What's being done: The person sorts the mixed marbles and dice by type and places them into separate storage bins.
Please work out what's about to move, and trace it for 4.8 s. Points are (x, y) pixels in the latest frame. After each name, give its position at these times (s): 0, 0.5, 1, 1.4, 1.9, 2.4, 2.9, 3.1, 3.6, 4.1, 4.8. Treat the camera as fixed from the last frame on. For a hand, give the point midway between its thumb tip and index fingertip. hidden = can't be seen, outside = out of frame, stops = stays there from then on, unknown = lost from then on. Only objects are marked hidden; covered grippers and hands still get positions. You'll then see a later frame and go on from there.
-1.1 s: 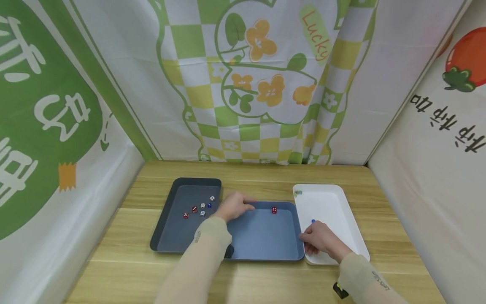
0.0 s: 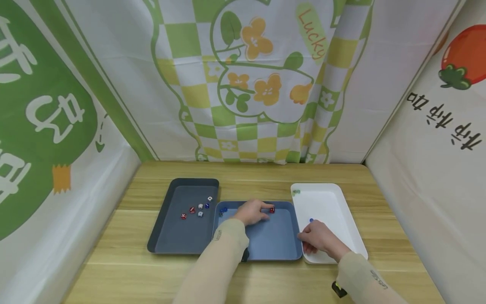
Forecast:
red die with white pips: (272, 210) (268, 214) (267, 215) (266, 213) (255, 204) (242, 197) (223, 195) (217, 196) (204, 201) (197, 208) (192, 215)
left hand: (265, 210) (262, 213) (260, 215) (259, 213) (250, 204) (238, 197) (219, 195) (213, 196) (200, 201) (192, 208) (188, 215)

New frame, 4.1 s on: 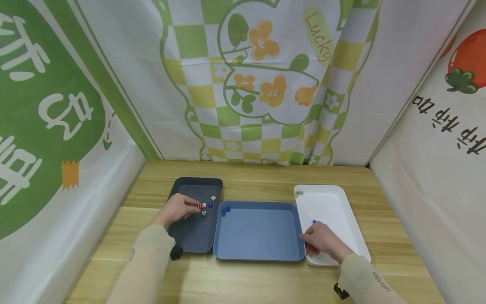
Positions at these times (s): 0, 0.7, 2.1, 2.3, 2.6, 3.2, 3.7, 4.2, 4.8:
red die with white pips: (200, 207) (196, 214) (195, 219) (195, 219) (195, 219) (194, 220) hidden hidden hidden
left hand: (196, 206) (192, 214) (190, 219) (190, 218) (190, 218) (197, 213) (210, 226) (212, 231) (211, 231)
right hand: (296, 241) (296, 241) (296, 241) (296, 241) (295, 241) (295, 241) (295, 241) (295, 241) (293, 228)

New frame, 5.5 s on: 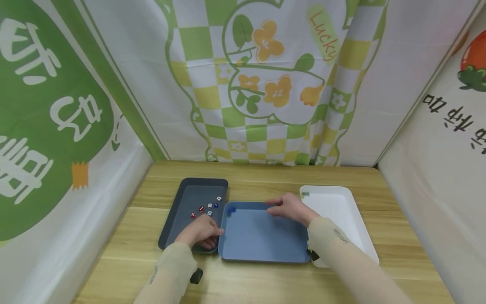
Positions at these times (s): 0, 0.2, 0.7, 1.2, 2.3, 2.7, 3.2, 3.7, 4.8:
clear greenish marble: (229, 215) (229, 215) (229, 215) (229, 215) (229, 215) (229, 215) (229, 215) (228, 219) (242, 211)
right hand: (259, 206) (252, 205) (240, 205) (233, 208) (228, 214) (226, 217) (223, 220) (220, 222) (236, 210)

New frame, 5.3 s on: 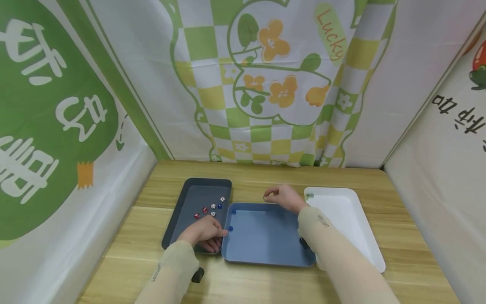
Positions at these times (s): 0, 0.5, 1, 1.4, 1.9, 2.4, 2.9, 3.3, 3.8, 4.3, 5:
clear greenish marble: (264, 198) (288, 190) (306, 191) (314, 196) (322, 203) (326, 209) stops
right hand: (257, 197) (280, 190) (297, 190) (306, 194) (313, 203) (316, 208) (320, 205) (318, 191) (282, 185) (253, 193) (236, 207)

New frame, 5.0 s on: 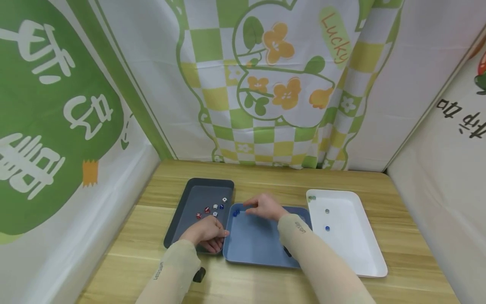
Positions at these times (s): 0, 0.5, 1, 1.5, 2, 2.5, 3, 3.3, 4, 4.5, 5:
blue marble: (235, 215) (235, 215) (235, 215) (235, 215) (234, 217) (234, 221) (234, 223) (236, 222) (256, 206) (277, 196) (307, 193)
right hand: (238, 208) (232, 215) (231, 217) (231, 217) (229, 218) (228, 222) (226, 225) (228, 221) (248, 205) (269, 196) (298, 192)

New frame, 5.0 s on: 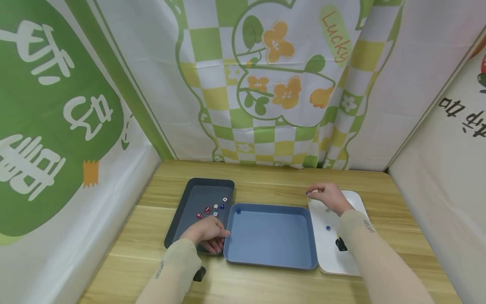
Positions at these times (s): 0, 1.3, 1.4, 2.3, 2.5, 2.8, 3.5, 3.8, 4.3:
blue marble: (308, 193) (334, 204) (334, 205) (334, 207) (322, 200) stops
right hand: (299, 192) (326, 205) (327, 206) (328, 207) (329, 206) (326, 198) (282, 188) (270, 193) (252, 203)

